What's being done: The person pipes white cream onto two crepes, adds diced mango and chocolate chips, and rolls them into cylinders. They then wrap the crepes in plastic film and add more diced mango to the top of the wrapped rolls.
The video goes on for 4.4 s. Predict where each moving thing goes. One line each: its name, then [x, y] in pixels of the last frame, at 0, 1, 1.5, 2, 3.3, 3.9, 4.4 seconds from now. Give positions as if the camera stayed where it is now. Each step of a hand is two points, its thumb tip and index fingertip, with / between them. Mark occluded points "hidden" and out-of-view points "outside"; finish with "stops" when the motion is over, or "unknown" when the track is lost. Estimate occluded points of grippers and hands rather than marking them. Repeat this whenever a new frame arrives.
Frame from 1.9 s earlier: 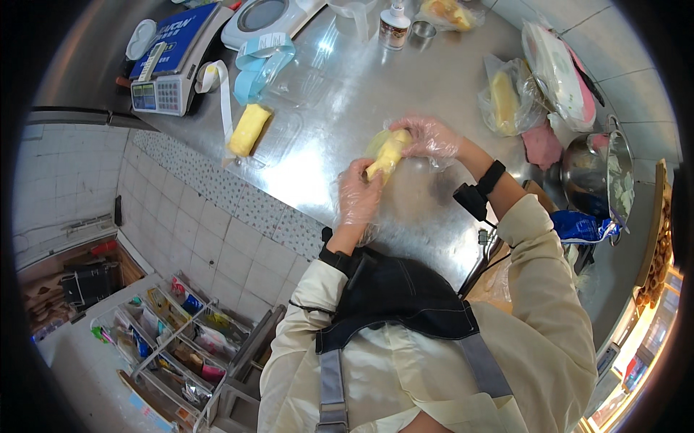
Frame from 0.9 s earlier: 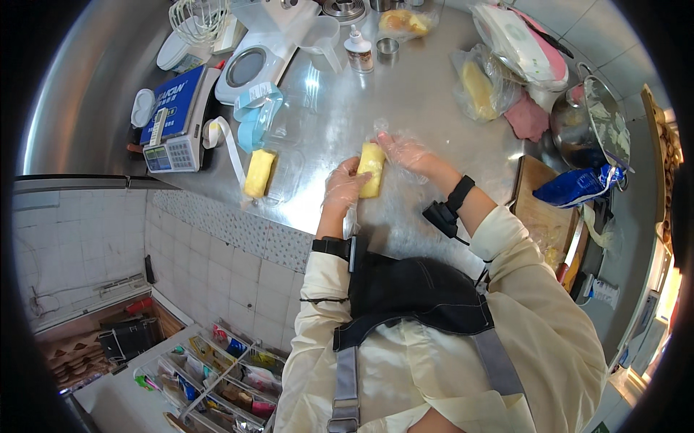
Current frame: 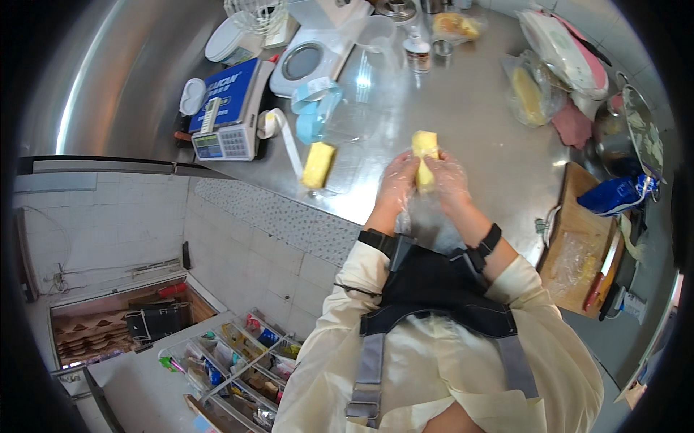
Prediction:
yellow crepe roll: [425, 159] [346, 170] [353, 173] [346, 172] [346, 166] [342, 166] [349, 172]
left hand: [409, 159]/[413, 154] [327, 183]/[328, 161] [331, 185]/[332, 163] [332, 186]/[333, 160] [324, 195]/[325, 169] [329, 183]/[327, 156] [323, 176]/[332, 145]
right hand: [421, 157]/[420, 152] [347, 165]/[352, 164] [350, 174]/[365, 170] [355, 184]/[377, 163] [350, 184]/[368, 152] [345, 172]/[366, 151] [412, 209]/[424, 188]

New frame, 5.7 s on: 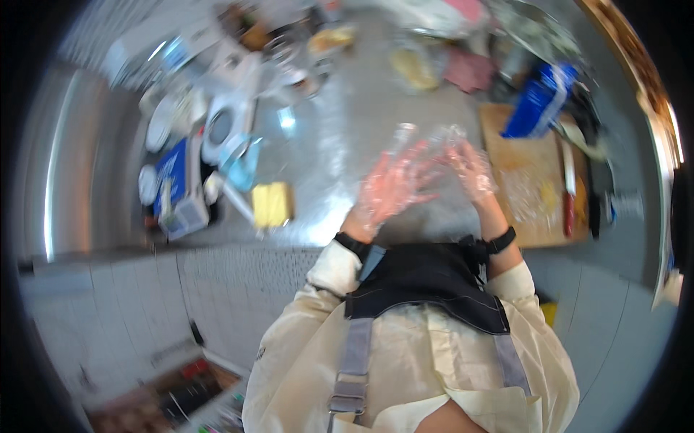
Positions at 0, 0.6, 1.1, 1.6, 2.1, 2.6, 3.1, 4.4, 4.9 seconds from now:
piping bag of white cream: [586, 146] [586, 146] [586, 146] [582, 147] [617, 178] [585, 251] [343, 226] [273, 233] [276, 237]
left hand: [382, 149]/[423, 143] [350, 160]/[338, 148] [385, 143]/[384, 138] [345, 156]/[341, 140] [312, 172]/[317, 166] [221, 230]/[222, 223] [236, 211]/[238, 209] [232, 217]/[235, 214] [232, 216]/[235, 213]
right hand: [450, 147]/[449, 152] [465, 131]/[459, 118] [536, 164]/[528, 158] [596, 143]/[591, 144] [630, 176]/[620, 176] [609, 235]/[597, 238] [351, 192]/[328, 206] [276, 218]/[270, 226] [280, 222]/[273, 232]

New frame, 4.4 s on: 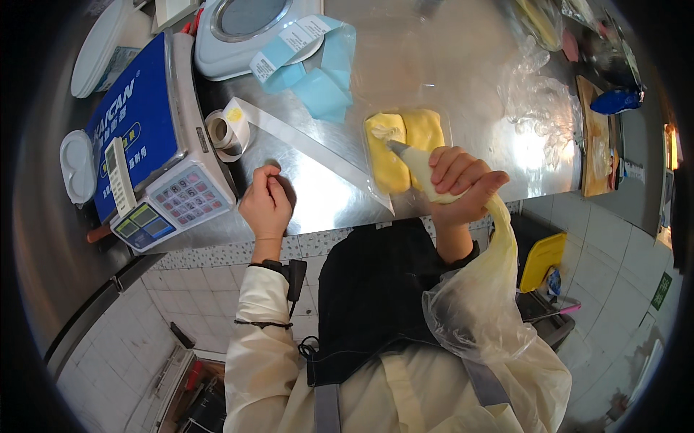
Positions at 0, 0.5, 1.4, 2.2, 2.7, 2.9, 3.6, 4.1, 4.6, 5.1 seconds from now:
piping bag of white cream: [490, 206] [496, 212] [508, 227] [497, 167] [497, 183] [508, 188] [506, 208] [505, 214] [616, 231] [620, 146]
left hand: [271, 178]/[275, 172] [271, 177]/[275, 171] [270, 176]/[273, 170] [269, 177]/[269, 170] [267, 177]/[269, 169] [268, 177]/[269, 170] [267, 176]/[268, 169] [265, 176]/[266, 170] [255, 178]/[261, 169] [416, 208]/[421, 196]
right hand: [510, 183]/[460, 191] [514, 189]/[467, 202] [527, 204]/[483, 219] [518, 156]/[466, 162] [515, 166]/[467, 177] [525, 170]/[478, 182] [519, 192]/[477, 208] [512, 196]/[472, 217] [598, 223]/[582, 243] [612, 155]/[613, 154]

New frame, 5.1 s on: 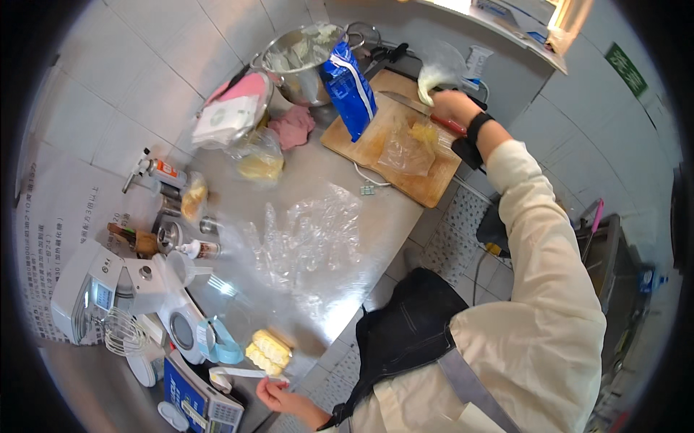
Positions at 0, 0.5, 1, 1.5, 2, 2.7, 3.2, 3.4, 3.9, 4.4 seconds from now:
piping bag of white cream: [429, 89] [405, 72] stops
red-handled knife: [425, 111] [425, 111] [425, 111] [425, 111] [428, 110] [453, 131] [482, 161] [454, 120] [468, 140] [473, 155]
diced mango pieces: [424, 133] [424, 133] [424, 133] [424, 133] [424, 133] [415, 142] [444, 192] [442, 194] [442, 190] [443, 198]
left hand: [267, 384]/[266, 378] [309, 307]/[307, 293] [397, 173]/[400, 158] [405, 143]/[396, 131] [394, 159]/[386, 156] [417, 191]/[451, 181] [419, 192]/[433, 172] stops
right hand: [432, 111]/[435, 104] [392, 166]/[395, 152] [425, 181]/[426, 174] [462, 174]/[464, 167] [450, 130]/[449, 120] [472, 133]/[466, 124] [499, 151]/[490, 146] [473, 119]/[464, 111] [483, 131]/[473, 127] [488, 144]/[478, 141]

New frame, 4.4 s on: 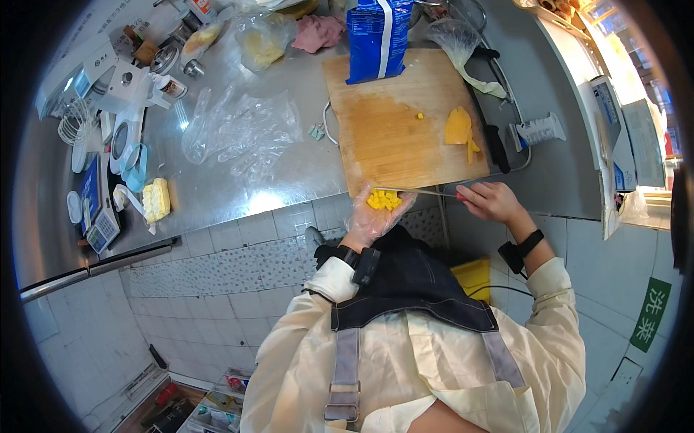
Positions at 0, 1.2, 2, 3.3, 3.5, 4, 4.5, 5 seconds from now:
red-handled knife: [442, 194] [447, 196] [441, 137] [322, 123] stops
diced mango pieces: [384, 200] [378, 203] [275, 218] [153, 230] [154, 217] [155, 213] [151, 233] [148, 235]
left hand: [368, 179]/[394, 174] [370, 183]/[397, 188] [249, 215]/[269, 186] [135, 237]/[138, 216] [137, 223]/[140, 204] [138, 216]/[145, 196] [135, 231]/[144, 212] [132, 234]/[139, 214]
right hand: [469, 201]/[461, 188] [473, 204]/[471, 191] [456, 158]/[459, 146] [149, 225]/[137, 220] [146, 210]/[137, 206] [148, 202]/[140, 201] [155, 196]/[152, 194] [144, 187]/[140, 184]

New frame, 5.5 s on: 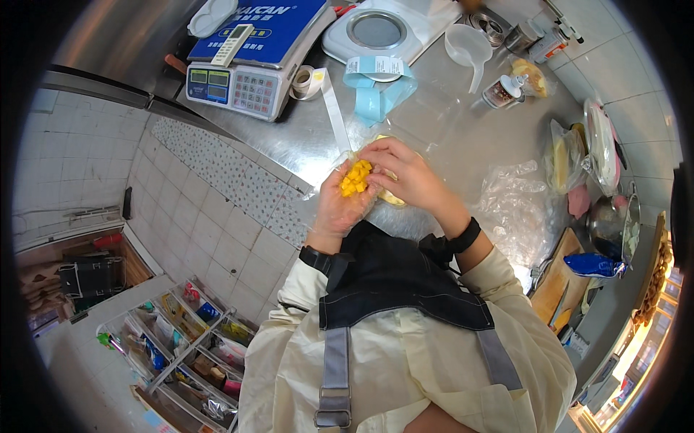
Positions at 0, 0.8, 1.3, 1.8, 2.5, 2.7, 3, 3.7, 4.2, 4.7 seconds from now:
diced mango pieces: [356, 179] [338, 188] [326, 194] [333, 193] [343, 191] [345, 191] [345, 194] [324, 201] [321, 202] hidden
left hand: [344, 161]/[365, 153] [331, 169]/[354, 156] [317, 175]/[341, 160] unknown
right hand: [372, 179]/[366, 159] [388, 154]/[383, 148] [398, 155]/[392, 148] [397, 154]/[393, 152] [372, 190]/[365, 166] [363, 198]/[355, 171] [365, 190]/[356, 176] [387, 163]/[382, 157] [405, 141]/[402, 137] [391, 143]/[390, 136]

